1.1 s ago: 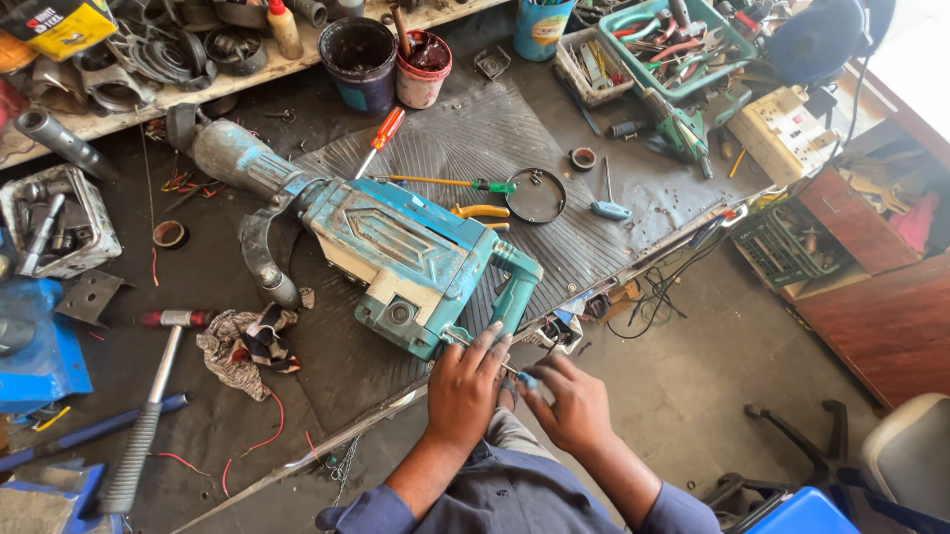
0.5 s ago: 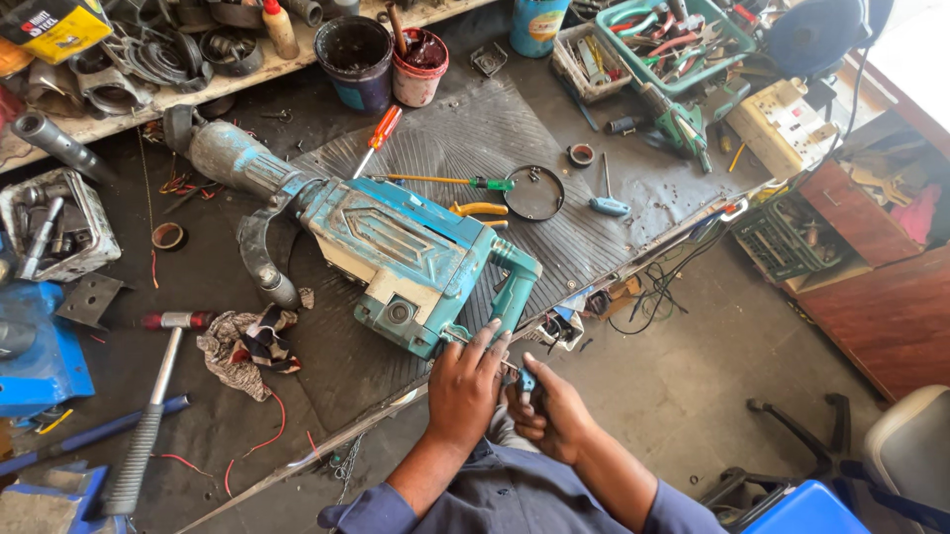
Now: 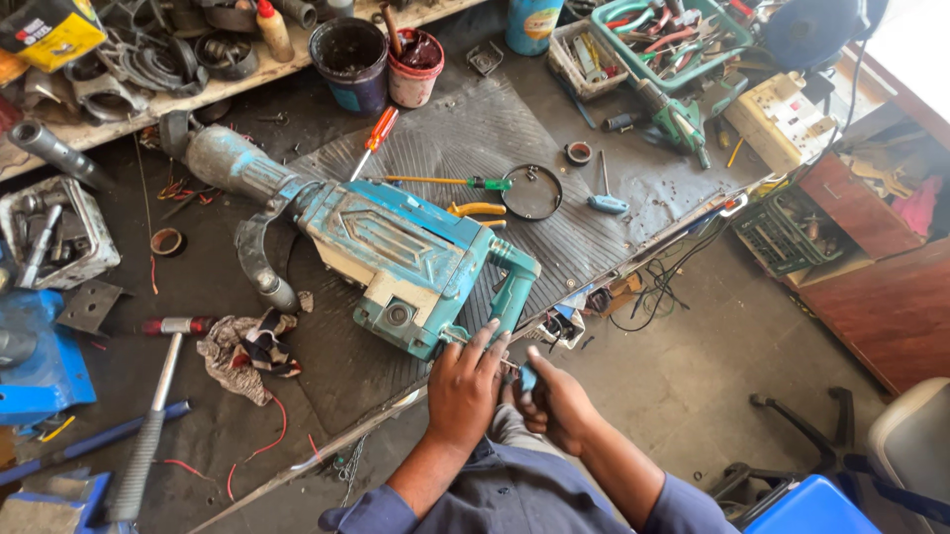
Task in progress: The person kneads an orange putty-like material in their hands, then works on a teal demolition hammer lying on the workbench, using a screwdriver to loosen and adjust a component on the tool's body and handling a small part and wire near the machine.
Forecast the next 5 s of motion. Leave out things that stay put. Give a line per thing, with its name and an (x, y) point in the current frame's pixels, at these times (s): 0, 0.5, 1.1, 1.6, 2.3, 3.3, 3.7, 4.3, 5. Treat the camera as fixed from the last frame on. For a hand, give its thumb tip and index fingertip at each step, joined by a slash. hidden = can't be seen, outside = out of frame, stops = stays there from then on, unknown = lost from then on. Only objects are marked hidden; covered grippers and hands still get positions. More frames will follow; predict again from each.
blue-handled hex driver: (521, 372) (519, 376) (509, 370) (508, 375) (543, 376) (609, 131) (563, 130) (580, 140) (631, 133)
left hand: (502, 360)/(506, 332) (504, 359)/(509, 332) (499, 364)/(507, 330) (477, 373)/(489, 340) (502, 391)/(515, 354) (544, 184)/(543, 193) (539, 183)/(539, 193) (548, 160)/(538, 159) (613, 160)/(599, 154)
right hand: (533, 353)/(525, 388) (528, 355)/(523, 382) (518, 394)/(511, 376) (499, 397)/(523, 394) (545, 398)/(569, 402) (612, 157)/(607, 146) (573, 149)/(560, 142) (579, 148)/(573, 138) (632, 166)/(632, 154)

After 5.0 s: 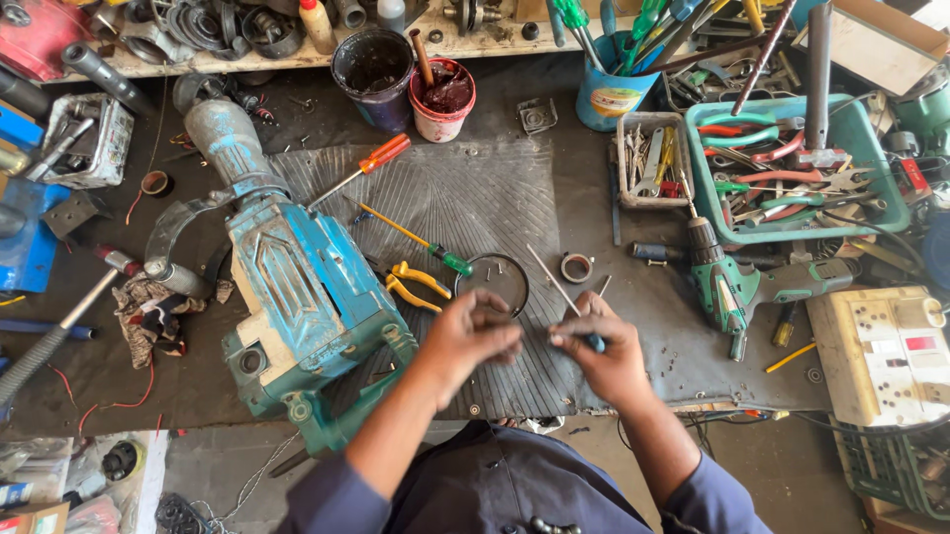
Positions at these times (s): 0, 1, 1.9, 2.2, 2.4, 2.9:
blue-handled hex driver: (568, 303) (489, 396) (500, 434) (498, 428) (499, 431) (463, 430)
small metal screw: hidden hidden (439, 416) (440, 416) (442, 414) (414, 382)
left hand: (512, 329)/(509, 310) (467, 427)/(476, 406) (438, 424)/(449, 408) (441, 427)/(451, 410) (444, 425)/(452, 406) (416, 392)/(429, 374)
right hand: (551, 342)/(551, 330) (484, 428)/(505, 430) (528, 443)/(544, 458) (533, 431)/(546, 447) (529, 438)/(544, 452) (477, 474)/(485, 455)

